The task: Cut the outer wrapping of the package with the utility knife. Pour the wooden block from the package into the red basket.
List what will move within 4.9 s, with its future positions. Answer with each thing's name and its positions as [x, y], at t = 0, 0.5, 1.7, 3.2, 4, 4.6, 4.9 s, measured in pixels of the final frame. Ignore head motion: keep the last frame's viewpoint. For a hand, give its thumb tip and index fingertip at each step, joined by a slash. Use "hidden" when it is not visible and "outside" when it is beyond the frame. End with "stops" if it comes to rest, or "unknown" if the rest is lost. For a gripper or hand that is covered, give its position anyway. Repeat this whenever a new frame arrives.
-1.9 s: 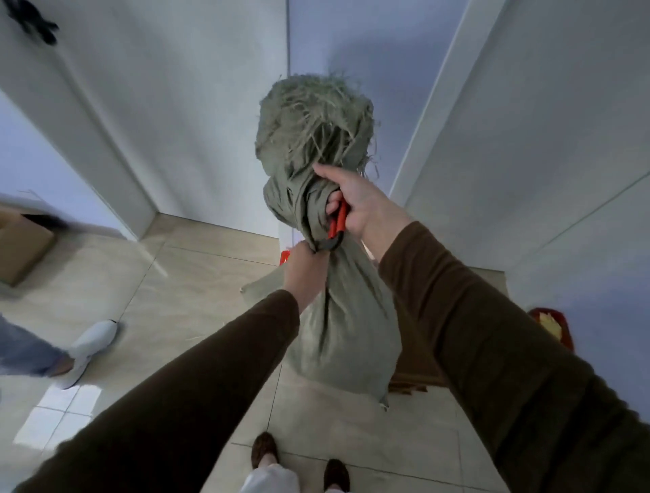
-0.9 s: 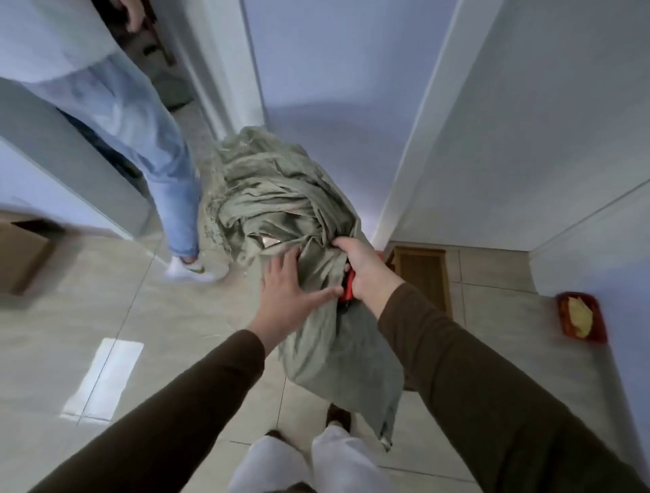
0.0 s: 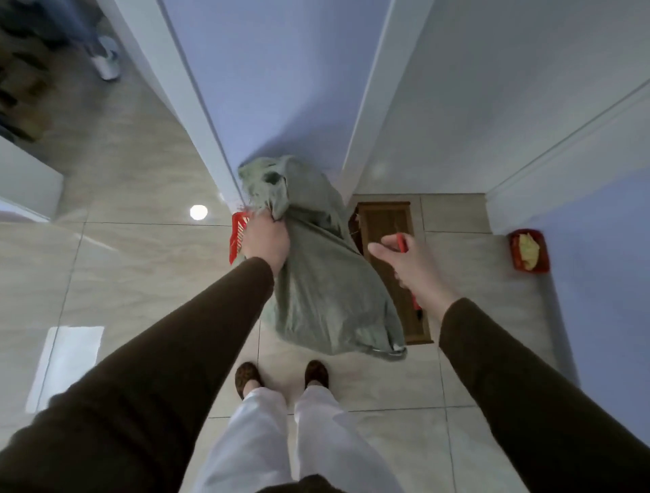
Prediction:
green woven sack: [317, 269] [315, 247] [314, 239] [298, 223] [305, 162] [301, 121] [293, 117]
red and black utility knife: [408, 269] [406, 294] [397, 309] [324, 188] [340, 115] [368, 9] outside
left hand: [277, 219]/[278, 220] [257, 211]/[256, 216] [300, 156]/[307, 166] [294, 184]/[299, 169] [267, 150]/[261, 155] [256, 72]/[278, 89] [256, 10]/[280, 29]
right hand: [369, 243]/[380, 241] [388, 257]/[384, 264] [372, 282]/[384, 287] [297, 200]/[320, 162] [314, 103]/[315, 112] outside/[322, 8] outside

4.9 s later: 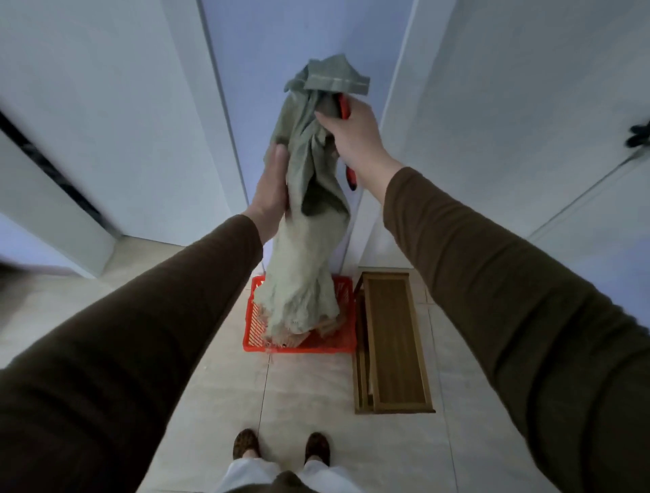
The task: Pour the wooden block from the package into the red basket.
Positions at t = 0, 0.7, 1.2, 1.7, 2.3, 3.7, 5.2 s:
green woven sack: [309, 203] [309, 159] [315, 159] [322, 210] [319, 226] [324, 247] [327, 273]
red and black utility knife: [347, 142] [360, 73] [360, 70] [383, 107] [401, 152] [384, 213] [378, 241]
left hand: [292, 150]/[304, 156] [315, 91]/[316, 75] [320, 62]/[323, 55] [340, 79]/[322, 81] [343, 124]/[337, 123] [357, 145]/[348, 161] [358, 211]/[318, 139]
right hand: [325, 100]/[323, 97] [301, 36]/[312, 31] [329, 95]/outside [335, 106]/[343, 113] [355, 123]/[365, 95] [346, 181]/[353, 162] [354, 164]/[334, 192]

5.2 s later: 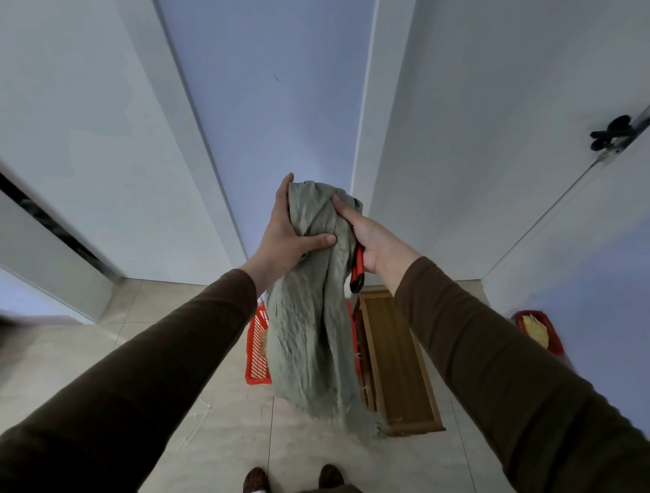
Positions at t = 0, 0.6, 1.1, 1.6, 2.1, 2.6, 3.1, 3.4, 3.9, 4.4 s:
green woven sack: [313, 300] [314, 312] [322, 306] [317, 319] [315, 304] [314, 294] [327, 290] [335, 269] [335, 265] [357, 270]
red and black utility knife: [359, 264] [374, 231] [368, 278] [362, 273] [362, 277] [361, 276] [359, 241] [368, 236] hidden hidden
left hand: [336, 238]/[293, 176] [318, 216]/[296, 206] [322, 204]/[303, 208] [319, 246]/[288, 201] [318, 225]/[291, 212] [313, 243]/[288, 221] [328, 249]/[299, 229] [328, 266]/[298, 219] [324, 222]/[304, 234] [358, 272]/[326, 228]
right hand: [327, 195]/[314, 222] [358, 206]/[351, 207] [314, 228]/[328, 207] [315, 217]/[330, 226] [308, 240]/[329, 212] [315, 223]/[329, 227] [320, 245]/[341, 219] [330, 227]/[339, 230] [327, 256]/[351, 223] [354, 234]/[371, 243]

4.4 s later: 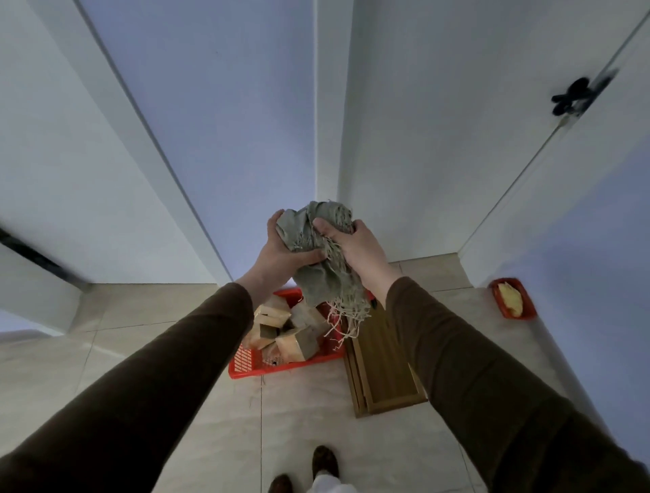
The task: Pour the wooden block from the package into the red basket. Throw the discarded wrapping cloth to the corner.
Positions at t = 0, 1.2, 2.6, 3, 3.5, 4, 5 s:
green woven sack: [322, 254] [593, 378] outside [635, 477] [609, 471] [602, 473] [601, 473]
red and black utility knife: hidden [629, 483] outside outside outside outside outside
left hand: [323, 256]/[287, 213] [606, 383]/[559, 339] outside [637, 483]/[636, 454] [604, 463]/[604, 451] [616, 468]/[595, 447] [627, 470]/[614, 447]
right hand: [313, 217]/[336, 225] [615, 394]/[626, 387] outside [640, 489]/outside [597, 477]/[623, 485] outside/[620, 492] outside

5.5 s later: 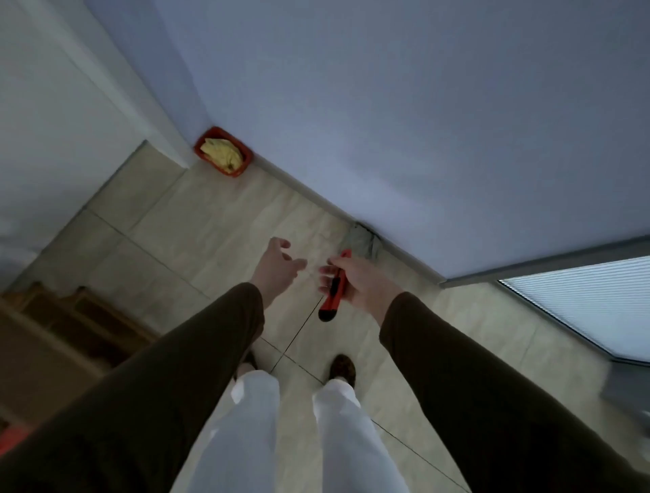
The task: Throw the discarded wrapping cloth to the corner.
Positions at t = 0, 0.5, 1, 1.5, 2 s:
red and black utility knife: [336, 285] [136, 363] outside outside outside
left hand: [303, 260]/[289, 246] [89, 364]/[74, 347] outside outside outside
right hand: [328, 262]/[325, 266] [114, 343]/[116, 342] outside outside outside

